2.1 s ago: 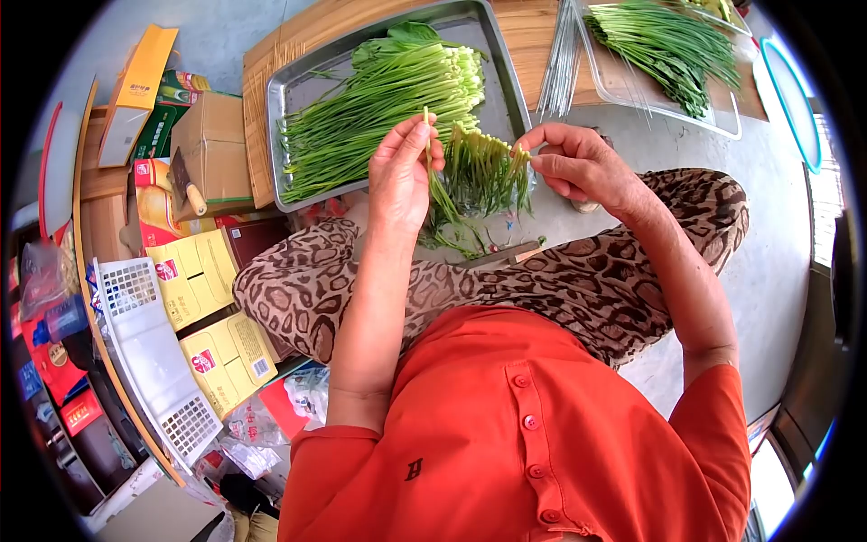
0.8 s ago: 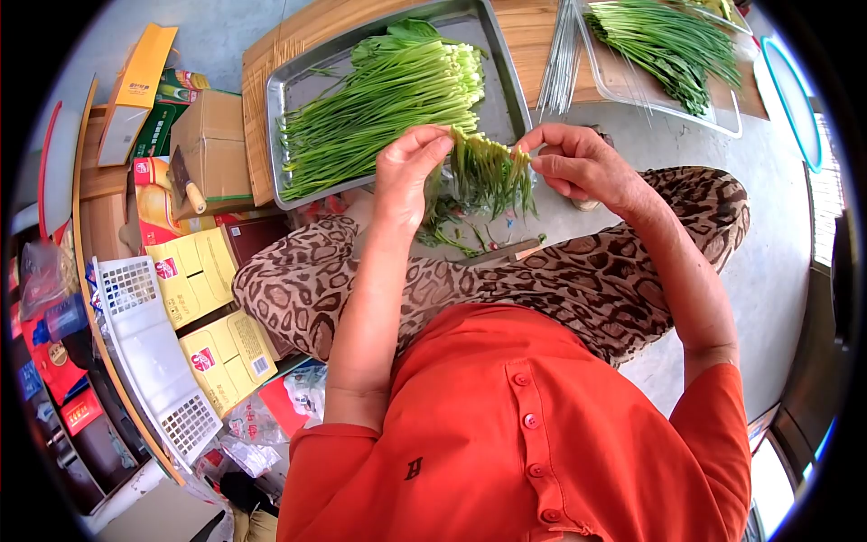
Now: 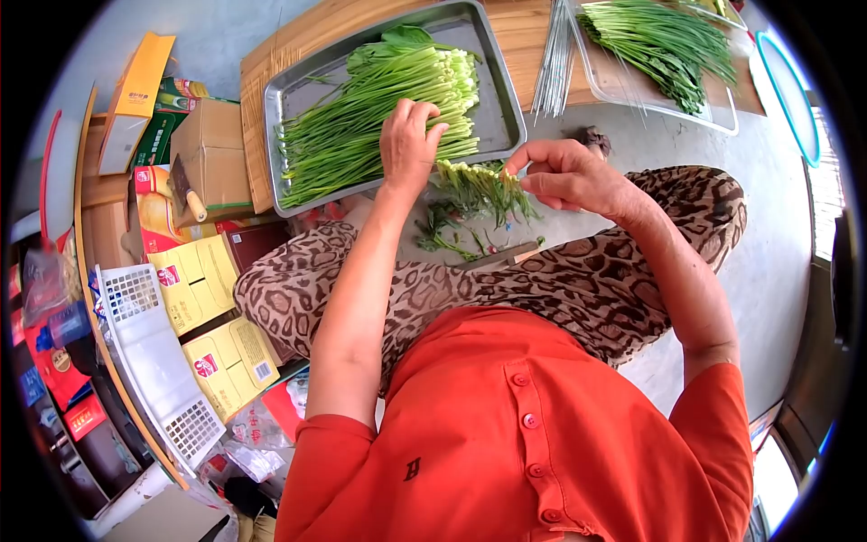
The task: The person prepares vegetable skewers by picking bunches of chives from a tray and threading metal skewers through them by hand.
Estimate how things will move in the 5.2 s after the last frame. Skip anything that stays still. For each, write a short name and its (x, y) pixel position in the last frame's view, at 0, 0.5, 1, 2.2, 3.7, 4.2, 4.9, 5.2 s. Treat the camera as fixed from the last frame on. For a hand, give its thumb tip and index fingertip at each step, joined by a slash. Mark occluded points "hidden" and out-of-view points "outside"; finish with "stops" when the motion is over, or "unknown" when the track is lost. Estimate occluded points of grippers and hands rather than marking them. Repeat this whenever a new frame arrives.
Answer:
skewer of chives: (482, 186) (480, 188) (481, 187) (477, 171) stops
single chive stalk: (400, 122) (328, 116) (363, 138) (421, 175) (426, 180) (424, 184) (431, 193) hidden
left hand: (444, 128)/(437, 120) (353, 95)/(346, 94) (415, 123)/(411, 118) (412, 127)/(422, 123) (416, 130)/(420, 124) (418, 134)/(422, 127) (436, 140)/(436, 133) (398, 107)/(403, 100)
right hand: (525, 186)/(513, 182) (523, 186)/(511, 182) (525, 181)/(507, 177) (531, 165)/(515, 162) stops

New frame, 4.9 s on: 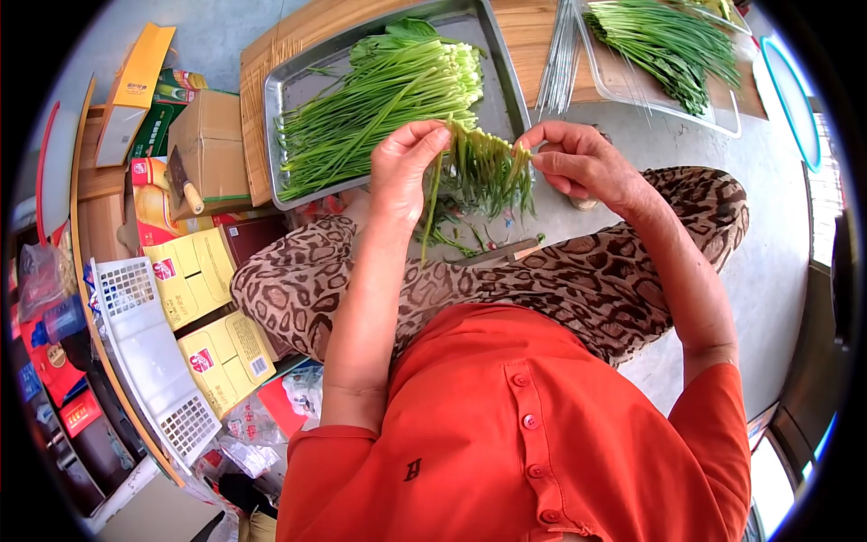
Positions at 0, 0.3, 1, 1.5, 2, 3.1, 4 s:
skewer of chives: (486, 164) (488, 162) (493, 154) (487, 156) (488, 158) (485, 159) (413, 180)
single chive stalk: hidden hidden (403, 104) (432, 165) (433, 166) (428, 173) hidden
left hand: (441, 133)/(441, 125) (403, 98)/(408, 92) (413, 87)/(417, 80) (425, 115)/(436, 110) (424, 114)/(436, 109) (433, 123)/(440, 116) (380, 123)/(387, 105)

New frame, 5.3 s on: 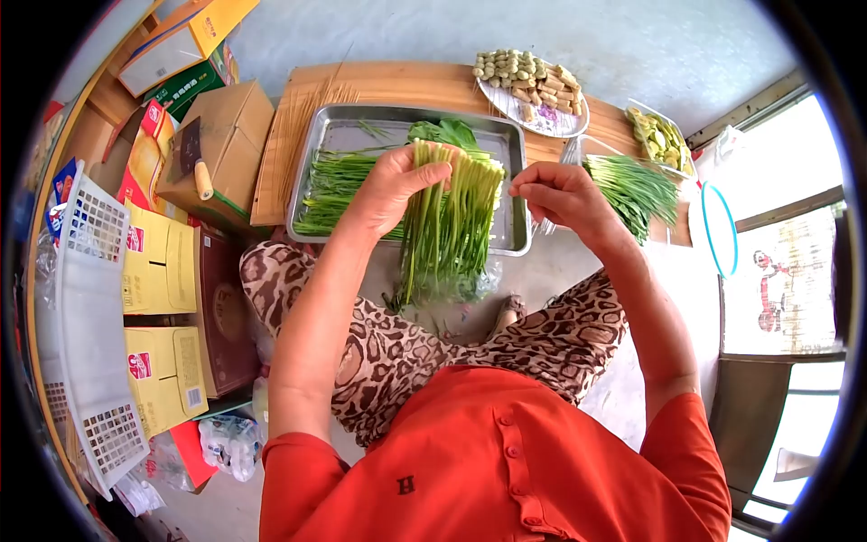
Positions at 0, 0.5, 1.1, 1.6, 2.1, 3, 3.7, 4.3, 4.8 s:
skewer of chives: (450, 214) (444, 212) (641, 139) (660, 177) (642, 184) stops
left hand: (451, 168)/(457, 164) (441, 167)/(451, 165) (468, 184)/(472, 172) (473, 194)/(475, 189) (475, 206)/(478, 198) (488, 229)/(494, 222) (488, 232)/(491, 225) stops
right hand: (523, 188)/(513, 196) (514, 187)/(507, 197) (736, 178)/(725, 168) (638, 172)/(633, 175) (615, 192)/(613, 186) (552, 226)/(554, 232) (557, 228)/(556, 236) (552, 234)/(553, 238) (532, 236)/(532, 240)

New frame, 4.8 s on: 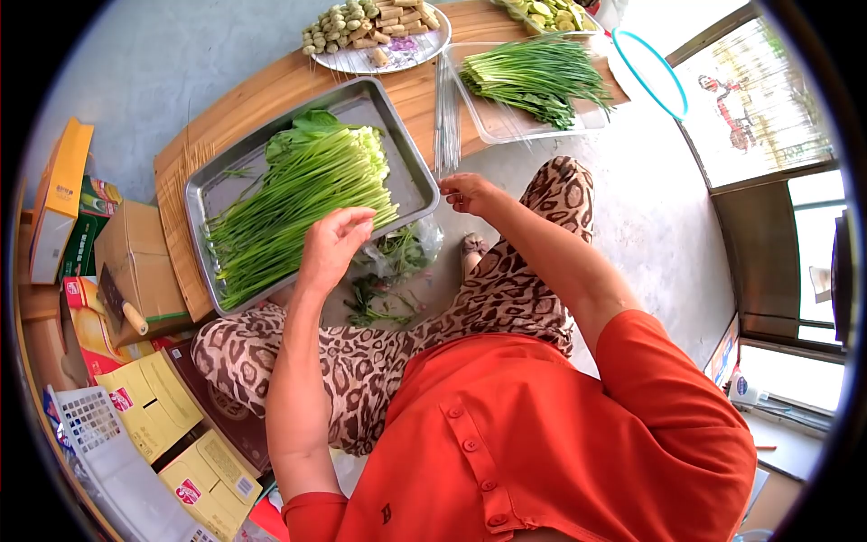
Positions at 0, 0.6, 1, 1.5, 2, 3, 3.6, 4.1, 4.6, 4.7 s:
metal skewer: (444, 152) (419, 248) (395, 198) (412, 159) (439, 149) (441, 157) (435, 170) stops
small bunch of chives: hidden hidden hidden hidden hidden hidden (299, 177) (289, 198) (312, 186) (314, 186)
left hand: (369, 226)/(372, 215) (387, 227)/(388, 217) (401, 240)/(411, 239) (364, 213)/(371, 206) (333, 144)/(333, 126) (314, 154)/(310, 145) (310, 152)/(310, 143) (317, 203)/(327, 196) (351, 171)/(342, 159) (353, 173)/(342, 160)
right hand: (437, 181)/(440, 185) (432, 305)/(432, 307) (427, 283)/(421, 282) (408, 116)/(389, 127) (425, 112)/(405, 121) (425, 118)/(406, 128) (418, 131)/(399, 140) stops

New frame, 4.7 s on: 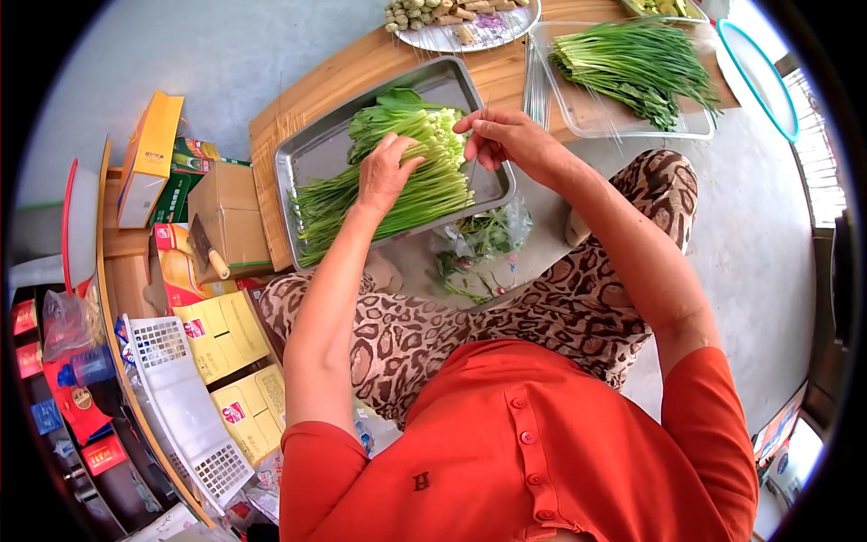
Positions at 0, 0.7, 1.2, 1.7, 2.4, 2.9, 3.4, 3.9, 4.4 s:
metal skewer: (496, 165) (493, 159) (502, 186) (495, 205) (520, 240) (519, 241) (517, 241) (519, 239) (525, 235)
small bunch of chives: (382, 169) (223, 180) (405, 235) (413, 234) (421, 237) (421, 236) (418, 235) (416, 239) (409, 248)
left hand: (422, 158)/(411, 145) (179, 140)/(185, 130) (411, 182)/(408, 176) (398, 176)/(405, 174) (414, 179)/(416, 176) (414, 179)/(416, 177) (416, 183)/(416, 178) (419, 189)/(421, 186) (411, 189)/(417, 191)
right hand: (478, 123)/(458, 131) (480, 114)/(464, 118) (472, 131)/(455, 146) (454, 166)/(434, 175) (448, 189)/(426, 194) (452, 191)/(426, 190) (451, 192)/(427, 190) (449, 193)/(431, 198) (451, 179)/(450, 195)

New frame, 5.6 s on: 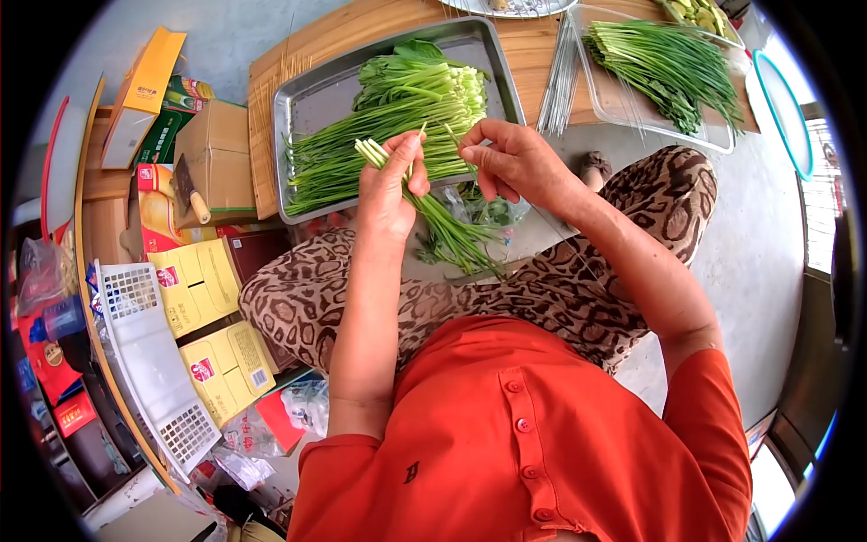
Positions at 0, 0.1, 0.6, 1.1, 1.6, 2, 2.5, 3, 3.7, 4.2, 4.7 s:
metal skewer: (532, 207) (532, 208) (525, 196) (523, 194) (523, 192) (539, 204) (531, 209) (528, 195) stops
small bunch of chives: (428, 207) (429, 207) (438, 206) (436, 206) (433, 206) (418, 206) (435, 218) (434, 217) (409, 206) (413, 205) (406, 208)
left hand: (413, 138)/(421, 137) (413, 136)/(421, 136) (409, 133)/(420, 134) (409, 135)/(419, 134) (423, 139)/(431, 139) (416, 141)/(425, 140) (477, 169)/(474, 174) (476, 173)/(470, 167) (404, 141)/(413, 139) (408, 138)/(420, 138) (414, 146)/(420, 145)
right hand: (468, 149)/(465, 158) (466, 150)/(465, 159) (465, 159)/(467, 171) (464, 160)/(466, 172) (463, 157)/(465, 170) (473, 144)/(473, 155) (457, 159)/(458, 157) (457, 153)/(456, 155) (466, 157)/(461, 173) stops

